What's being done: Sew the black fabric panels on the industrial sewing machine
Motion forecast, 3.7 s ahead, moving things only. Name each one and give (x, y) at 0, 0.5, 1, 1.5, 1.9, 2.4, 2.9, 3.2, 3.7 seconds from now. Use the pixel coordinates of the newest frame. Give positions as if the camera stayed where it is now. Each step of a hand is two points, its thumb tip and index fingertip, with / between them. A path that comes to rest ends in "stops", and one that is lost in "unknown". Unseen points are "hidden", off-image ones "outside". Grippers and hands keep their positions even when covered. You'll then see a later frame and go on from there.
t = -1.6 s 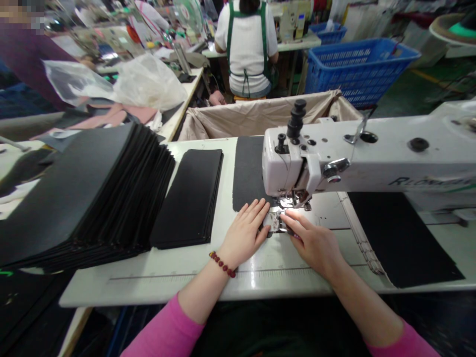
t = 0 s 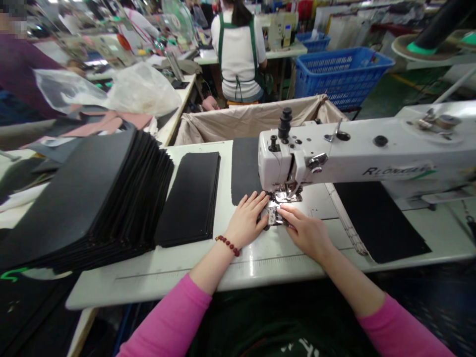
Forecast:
black fabric panel: (246, 171) (246, 171) (245, 171) (247, 226) (220, 270) (247, 251) stops
thread snips: (284, 223) (284, 222) (285, 223) (290, 223) (293, 262) (357, 280) (325, 283) stops
left hand: (268, 215)/(270, 198) (267, 215)/(271, 199) (267, 215)/(264, 192) (251, 293)/(270, 267) outside/(198, 349) (310, 282)/(313, 268) (314, 279)/(316, 281) (316, 279)/(316, 283) (256, 315)/(257, 284)
right hand: (290, 225)/(278, 210) (290, 225)/(278, 209) (290, 225)/(279, 210) (291, 227)/(282, 213) (300, 264)/(282, 248) (348, 277)/(340, 273) (328, 290)/(330, 292) (329, 286)/(329, 291) (323, 283)/(318, 262)

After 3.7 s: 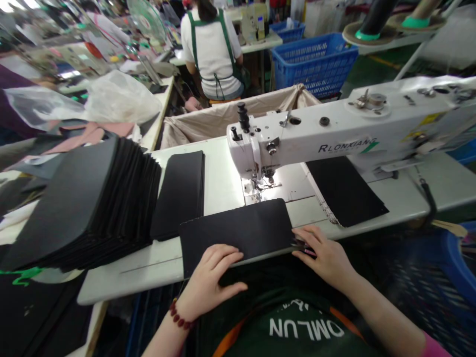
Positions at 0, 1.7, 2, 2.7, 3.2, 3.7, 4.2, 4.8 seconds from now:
black fabric panel: (237, 235) (74, 187) (67, 196) stops
black fabric panel: (346, 190) (346, 190) (334, 196) (242, 266) (249, 251) (250, 248) (250, 247) (248, 243)
thread snips: (303, 248) hidden (339, 247) (262, 209) stops
left hand: (242, 282)/(242, 258) (81, 232)/(83, 216) (194, 237)/(201, 219) (248, 235)/(252, 214) (258, 222)/(256, 199) (258, 223)/(256, 197) (258, 222)/(256, 197) (255, 218)/(256, 197)

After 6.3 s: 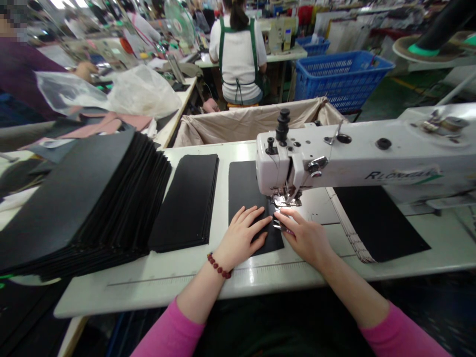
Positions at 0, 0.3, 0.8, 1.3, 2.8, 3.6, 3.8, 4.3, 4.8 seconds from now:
black fabric panel: (251, 204) (249, 195) (246, 184) (244, 175) (244, 173) (229, 300) (220, 277) (244, 265) (247, 265)
thread snips: (281, 226) (282, 226) (281, 227) (282, 226) (283, 225) (278, 260) (298, 286) (355, 292) (323, 292)
left hand: (265, 234)/(273, 219) (262, 230)/(271, 218) (262, 227)/(268, 212) (266, 226)/(265, 205) (265, 218)/(262, 196) outside outside/(191, 354) (307, 289)/(310, 281) (307, 286)/(308, 289)
right hand: (286, 229)/(276, 215) (286, 229)/(276, 214) (287, 229)/(276, 214) (288, 228)/(276, 214) (289, 229)/(277, 213) (288, 261)/(271, 243) (305, 289)/(287, 269) (347, 293)/(343, 292) (327, 301)/(327, 300)

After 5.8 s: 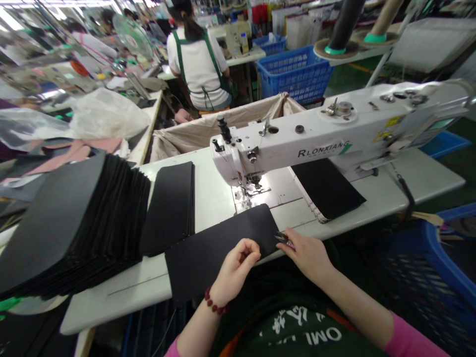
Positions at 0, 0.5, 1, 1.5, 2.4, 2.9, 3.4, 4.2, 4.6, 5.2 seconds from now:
black fabric panel: (223, 250) (221, 249) (224, 249) (220, 248) (236, 293) (119, 282) (44, 218) stops
black fabric panel: (329, 188) (329, 188) (329, 188) (329, 188) (329, 188) (329, 188) (329, 188) (268, 242) (238, 273) (247, 261)
thread snips: (283, 239) (275, 259) (298, 277) (290, 242) (302, 218) hidden hidden (255, 315) (251, 214) (254, 212)
left hand: (258, 252)/(258, 256) (257, 261)/(261, 247) (257, 263)/(260, 247) (214, 280)/(222, 263) (139, 293)/(147, 292) (53, 344)/(79, 309) (59, 263)/(65, 235) (278, 245)/(282, 220) (241, 248)/(247, 231) (249, 228)/(245, 204)
right hand: (279, 244)/(286, 243) (275, 263)/(272, 258) (293, 277)/(300, 283) (291, 245)/(277, 240) (289, 230)/(288, 225) unknown

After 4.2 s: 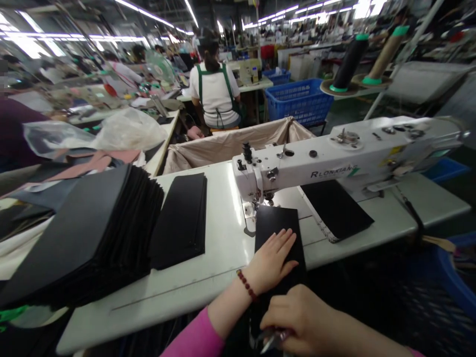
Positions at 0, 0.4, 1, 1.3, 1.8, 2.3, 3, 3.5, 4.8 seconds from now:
black fabric panel: (278, 260) (246, 292) (254, 278) (255, 276) (255, 276) (254, 269) (248, 245) (244, 227) (232, 193)
thread snips: (272, 339) (263, 229) stops
left hand: (292, 263)/(295, 237) (253, 264)/(260, 247) (261, 244)/(257, 219) (261, 244)/(257, 220) (260, 243)/(257, 219) (257, 240)/(257, 220) (256, 238)/(256, 220) (254, 237)/(256, 221) (250, 230)/(251, 215)
right hand: (276, 335)/(267, 327) (270, 232)/(258, 220) (269, 228)/(258, 216) stops

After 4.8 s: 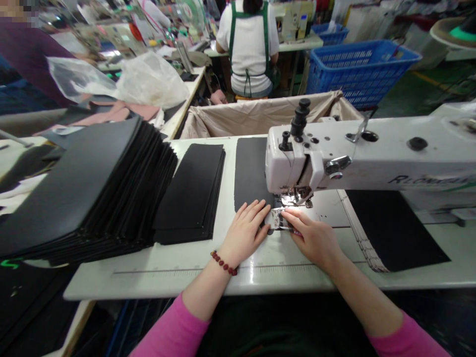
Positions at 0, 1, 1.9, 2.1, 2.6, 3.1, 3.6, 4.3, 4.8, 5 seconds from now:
black fabric panel: (252, 176) (252, 169) (253, 179) (250, 233) (240, 273) (263, 269) (270, 281) (271, 271) (269, 315) (265, 335)
thread snips: (288, 227) (288, 227) (292, 226) (298, 227) (282, 262) (396, 315) (382, 305) (365, 297) (393, 284) (374, 277)
left hand: (268, 226)/(273, 208) (269, 225)/(271, 202) (269, 225)/(266, 202) (283, 285)/(275, 239) (255, 322)/(264, 285) (268, 316)/(282, 290) (348, 281)/(348, 285) outside/(320, 332) (178, 324)/(186, 307) (158, 296)/(177, 286)
right hand: (294, 230)/(282, 213) (295, 230)/(283, 213) (296, 230)/(285, 214) (297, 229)/(287, 213) (291, 269)/(279, 248) (384, 309)/(366, 292) (382, 312)/(376, 309) (353, 301)/(354, 286) (368, 288)/(359, 279) (357, 280)/(349, 271)

